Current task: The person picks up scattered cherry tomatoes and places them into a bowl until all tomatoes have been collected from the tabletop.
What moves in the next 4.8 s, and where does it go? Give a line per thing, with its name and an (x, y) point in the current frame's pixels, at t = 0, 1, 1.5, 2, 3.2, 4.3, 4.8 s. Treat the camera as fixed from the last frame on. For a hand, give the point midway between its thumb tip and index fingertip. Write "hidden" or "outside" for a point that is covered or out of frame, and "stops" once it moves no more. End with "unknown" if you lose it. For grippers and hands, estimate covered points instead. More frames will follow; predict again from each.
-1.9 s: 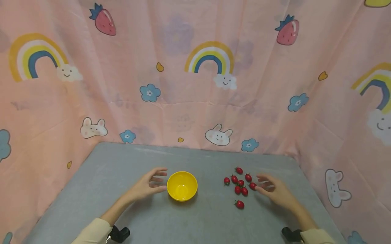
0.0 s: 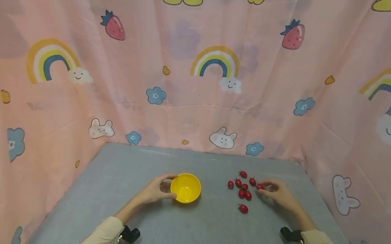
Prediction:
red cherry tomato: (260, 187) (236, 177) (224, 175) (213, 176) (180, 191) stops
right hand: (263, 186) (240, 177) (228, 175) (218, 177) (206, 181) (246, 181) (255, 188)

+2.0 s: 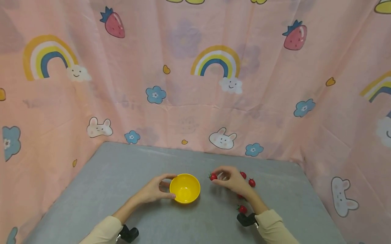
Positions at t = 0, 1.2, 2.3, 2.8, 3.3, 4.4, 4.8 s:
red cherry tomato: (213, 177) (180, 192) stops
red cherry tomato: (247, 196) (247, 196) (247, 196) (247, 196) (247, 196) (248, 192) (250, 188)
right hand: (218, 177) (206, 181) (246, 182) (254, 189) (253, 193) (251, 191) (253, 186)

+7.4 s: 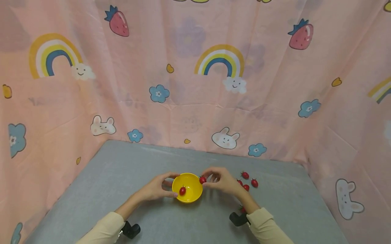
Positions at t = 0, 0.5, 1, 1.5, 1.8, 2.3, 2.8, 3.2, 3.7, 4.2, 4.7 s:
red cherry tomato: (202, 180) (188, 196) stops
red cherry tomato: (245, 210) (245, 210) (245, 210) (245, 210) (245, 210) (245, 210) (245, 210) (245, 210) (245, 208) (244, 198) (241, 190)
right hand: (208, 180) (208, 180) (225, 180) (238, 181) (244, 184) (250, 195) (250, 204) (248, 207) (248, 207) (248, 198) (244, 189)

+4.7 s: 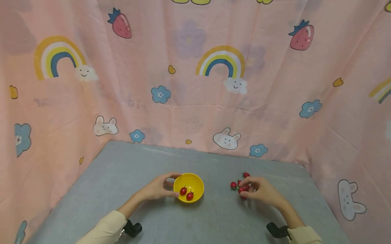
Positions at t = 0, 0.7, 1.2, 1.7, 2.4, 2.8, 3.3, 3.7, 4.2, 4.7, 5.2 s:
red cherry tomato: (242, 190) (228, 179) (219, 176) (209, 175) (199, 177) (193, 191) stops
right hand: (245, 189) (232, 180) (223, 176) (213, 175) (204, 177) (210, 176) (226, 177) (237, 178) (252, 180) (261, 180) (259, 181)

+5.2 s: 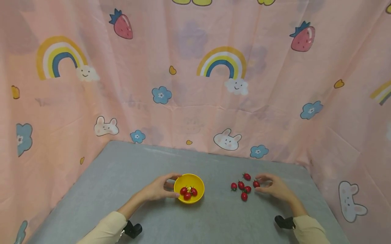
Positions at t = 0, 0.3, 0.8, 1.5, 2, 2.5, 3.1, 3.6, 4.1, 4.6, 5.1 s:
red cherry tomato: (256, 184) (256, 184) (257, 184) (260, 181) (255, 179) (249, 178) (237, 174) (224, 173) (211, 175) (201, 177) (195, 187)
right hand: (259, 182) (259, 183) (260, 183) (263, 180) (259, 178) (253, 178) (240, 175) (228, 174) (216, 175) (206, 178) (214, 177)

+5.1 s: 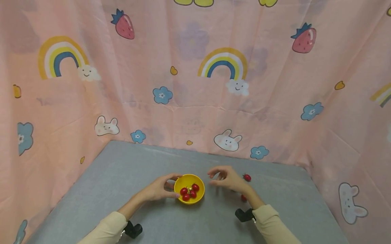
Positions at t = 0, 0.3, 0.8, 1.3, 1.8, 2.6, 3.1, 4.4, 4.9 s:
red cherry tomato: (247, 178) (247, 178) (247, 178) (247, 178) (247, 178) (249, 178) (253, 178) (234, 175) (224, 175)
right hand: (214, 178) (225, 177) (244, 176) (252, 175) (251, 176) (252, 177) (256, 178) (238, 175) (228, 175)

